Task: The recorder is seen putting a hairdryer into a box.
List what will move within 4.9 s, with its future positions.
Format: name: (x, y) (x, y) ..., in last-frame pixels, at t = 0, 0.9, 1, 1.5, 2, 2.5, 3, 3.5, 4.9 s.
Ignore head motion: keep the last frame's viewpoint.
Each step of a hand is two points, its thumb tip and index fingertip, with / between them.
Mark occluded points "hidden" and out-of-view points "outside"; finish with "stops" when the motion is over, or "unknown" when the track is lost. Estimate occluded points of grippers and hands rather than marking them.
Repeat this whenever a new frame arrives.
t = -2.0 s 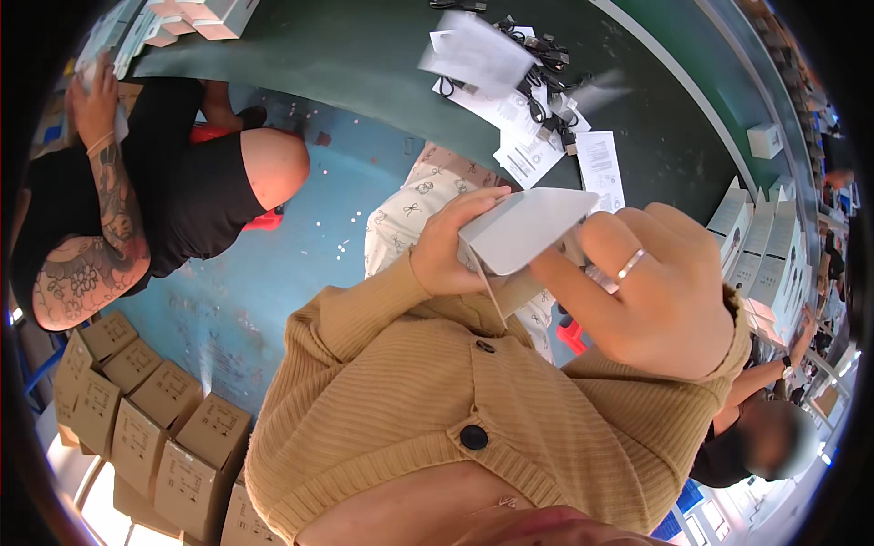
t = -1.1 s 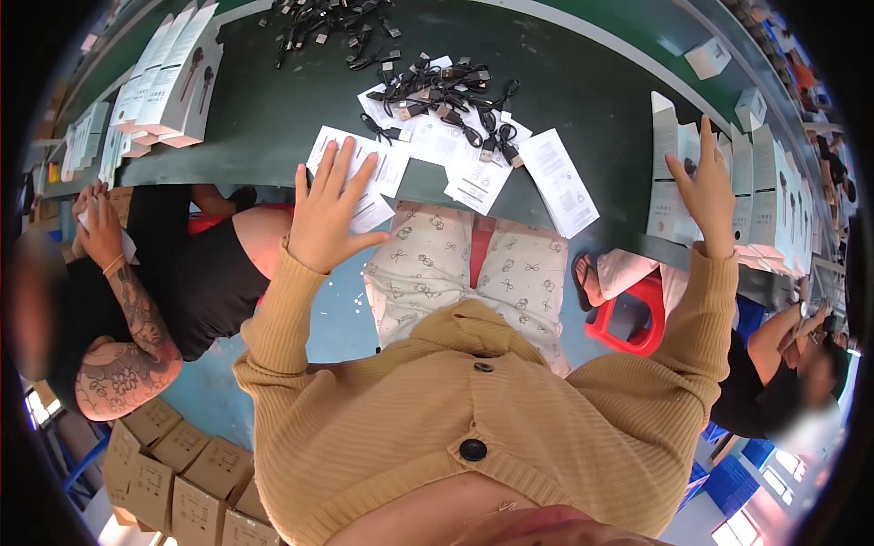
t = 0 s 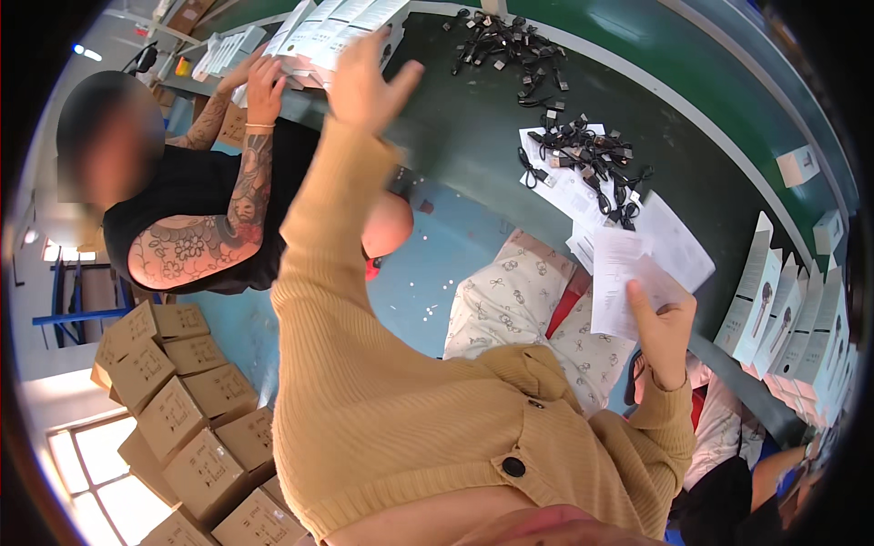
white product box: (371, 30) (641, 64) (650, 76) (659, 87) (696, 117) (760, 242) (685, 309) (656, 305) (516, 217)
bunch of instruction leaflets: (628, 284) (690, 255) (699, 274) (702, 284) (728, 282) (792, 369) (739, 285) (696, 276) hidden
left hand: (420, 72)/(391, 36) (641, 62)/(626, 54) (653, 66)/(639, 77) (655, 81)/(637, 84) (682, 117)/(667, 104) (660, 249)/(691, 160) (614, 340)/(633, 260) (601, 341)/(618, 264) (514, 295)/(512, 222)
right hand: (627, 287)/(627, 271) (698, 260)/(705, 237) (703, 272)/(708, 250) (703, 289)/(702, 271) (731, 286)/(728, 270) (794, 365)/(814, 343) (778, 279)/(775, 274) (719, 253)/(718, 251) (672, 190)/(686, 160)

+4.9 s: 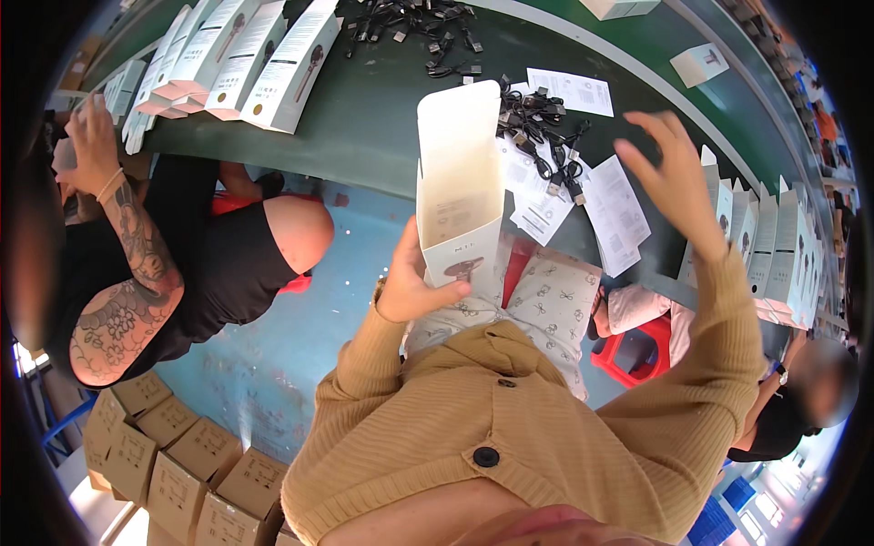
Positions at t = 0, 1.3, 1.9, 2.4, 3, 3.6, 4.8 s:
white product box: (460, 212) (630, 244) (719, 221) stops
white product box: (294, 71) (294, 71) (294, 71) (300, 62) (429, 177) (538, 286) (460, 237)
white instruction leaflet: hidden hidden (616, 218) (606, 207) (608, 208) (657, 270) hidden
left hand: (469, 287)/(447, 209) (597, 280)/(587, 213) (567, 267)/(574, 214) (299, 70)/(256, 44) (418, 235)/(399, 160) (498, 328)/(507, 255) (464, 300)/(435, 229)
right hand: (616, 142)/(626, 108) (580, 321)/(627, 271) (699, 240)/(723, 227) (599, 262)/(604, 231) (618, 229)/(607, 217) (710, 266)/(705, 250) (472, 35)/(476, 26)

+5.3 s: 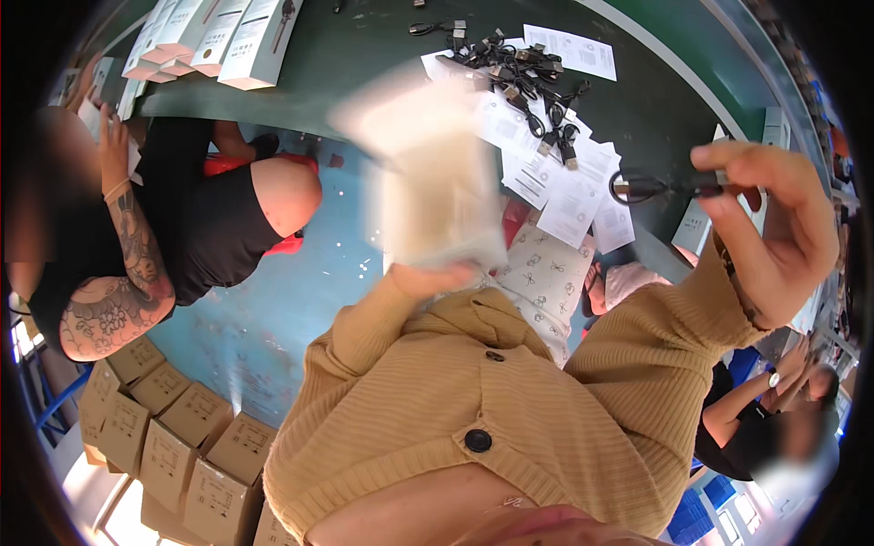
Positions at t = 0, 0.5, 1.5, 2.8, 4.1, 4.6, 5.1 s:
white product box: (434, 191) (433, 257) (470, 264) (769, 248) hidden hidden hidden
white product box: hidden hidden hidden hidden (508, 145) (531, 201) (521, 206)
white instruction leaflet: hidden hidden hidden (595, 215) (776, 278) (691, 185) (585, 159)
coiled black USB cable: (662, 186) (688, 273) (505, 345) hidden hidden hidden hidden
left hand: (423, 251)/(443, 206) (490, 258)/(460, 207) (484, 264)/(426, 229) (623, 324)/(653, 230) (473, 240)/(444, 130) (497, 280)/(490, 187) (480, 285)/(475, 190)
right hand: (710, 201)/(729, 159) (720, 282)/(753, 266) (565, 363)/(548, 369) (750, 271)/(778, 260) (781, 262)/(785, 240) (711, 189)/(713, 171) (612, 161)/(610, 130)

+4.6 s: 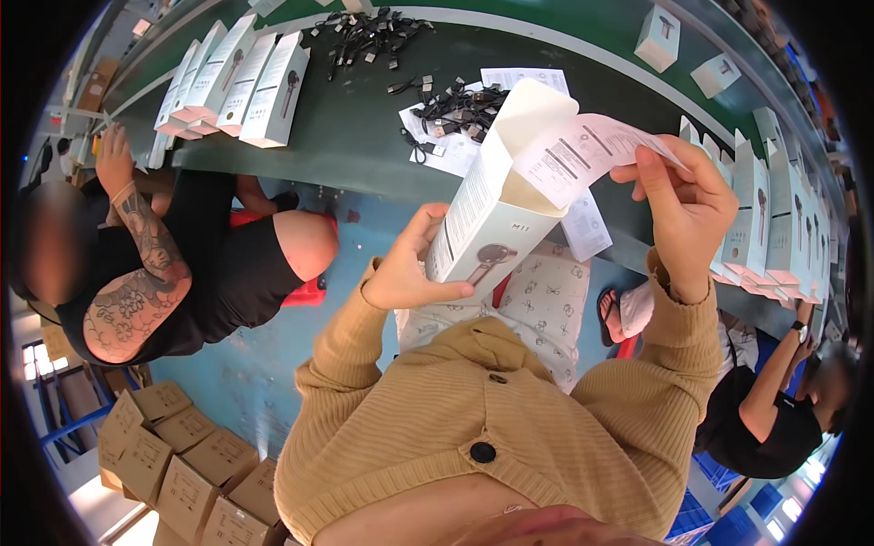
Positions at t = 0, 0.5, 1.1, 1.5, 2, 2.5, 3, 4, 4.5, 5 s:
white product box: (494, 218) (491, 226) (414, 232) (431, 223) (493, 214) (729, 178) stops
white product box: hidden hidden hidden hidden hidden hidden hidden (365, 103) (502, 222) (424, 241)
white instruction leaflet: (587, 153) (501, 163) (405, 228) hidden hidden hidden hidden hidden hidden hidden
white instruction leaflet: hidden hidden hidden hidden hidden (463, 115) (465, 124) (632, 200) (599, 189) hidden
coiled black USB cable: hidden hidden (407, 34) (435, 78) (475, 248) hidden hidden hidden hidden hidden
left hand: (473, 291)/(460, 213) (463, 300)/(452, 219) (425, 298)/(412, 237) (437, 281)/(406, 217) (495, 303)/(480, 212) (471, 141)/(445, 79) (445, 162)/(440, 154) (382, 158)/(338, 79) (485, 301)/(471, 204) (434, 293)/(415, 223)
right hand: (636, 160)/(636, 143) (542, 163)/(537, 138) (430, 42)/(416, 37) (453, 89)/(423, 71) (554, 273)/(560, 178) (715, 240)/(748, 204) (634, 227)/(673, 171) (679, 221)/(681, 203) (634, 202)/(615, 179) (472, 57)/(475, 43)

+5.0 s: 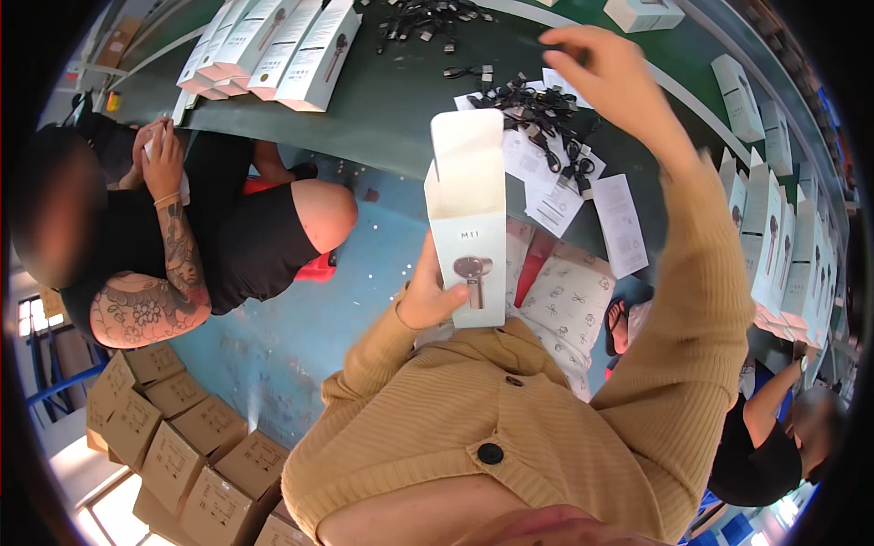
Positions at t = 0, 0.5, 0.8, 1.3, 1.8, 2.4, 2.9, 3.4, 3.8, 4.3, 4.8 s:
white product box: (468, 239) (464, 219) (515, 255) (474, 261) (655, 210) (745, 217) hidden hidden hidden hidden hidden
white product box: hidden hidden hidden hidden hidden hidden (296, 27) (314, 48) (465, 189) (573, 259) (558, 253)
white instruction leaflet: hidden hidden hidden hidden hidden (626, 223) (613, 213) (619, 225) (671, 213) (666, 252) (609, 233)
coiled black USB cable: hidden (507, 59) (543, 271) hidden hidden hidden hidden hidden hidden hidden hidden
left hand: (475, 295)/(458, 219) (474, 288)/(431, 214) (511, 305)/(481, 223) (506, 335)/(489, 243) (612, 320)/(594, 196) (487, 216)/(469, 155) (304, 41)/(261, 17) (329, 73)/(289, 42) (491, 263)/(480, 185) (553, 327)/(564, 240) (528, 320)/(537, 235)
right hand: (549, 59)/(550, 44) (526, 68)/(519, 58) (594, 271)/(562, 261) (682, 313)/(677, 278) (640, 304)/(677, 259) (724, 252)/(757, 245) (608, 263)/(626, 226) (627, 266)/(634, 246) (691, 240)/(696, 235) (652, 252)/(664, 250) (613, 244)/(613, 210)

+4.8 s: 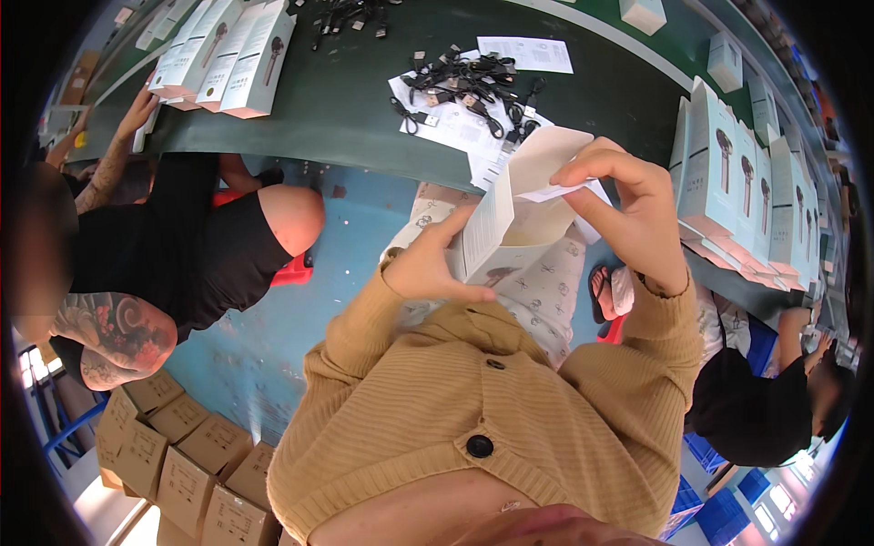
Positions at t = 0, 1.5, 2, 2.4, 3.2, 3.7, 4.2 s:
white product box: (519, 225) (470, 195) (775, 193) (717, 164) stops
white product box: hidden hidden hidden (248, 49) (253, 39) (504, 170) (502, 214)
white instruction leaflet: (557, 194) (475, 218) hidden hidden hidden hidden hidden
white instruction leaflet: hidden hidden (582, 196) (582, 196) (575, 189) (739, 170) (567, 139)
left hand: (490, 298)/(491, 208) (503, 294)/(494, 209) (624, 234)/(595, 114) (282, 68)/(231, 40) (266, 91)/(229, 73) (461, 255)/(457, 171) (466, 288)/(467, 200)
right hand: (565, 206)/(558, 168) (555, 311)/(549, 235) (775, 254)/(804, 240) (733, 210)/(761, 189) (599, 197)/(599, 196) (741, 191)/(741, 180) (586, 164)/(589, 145)

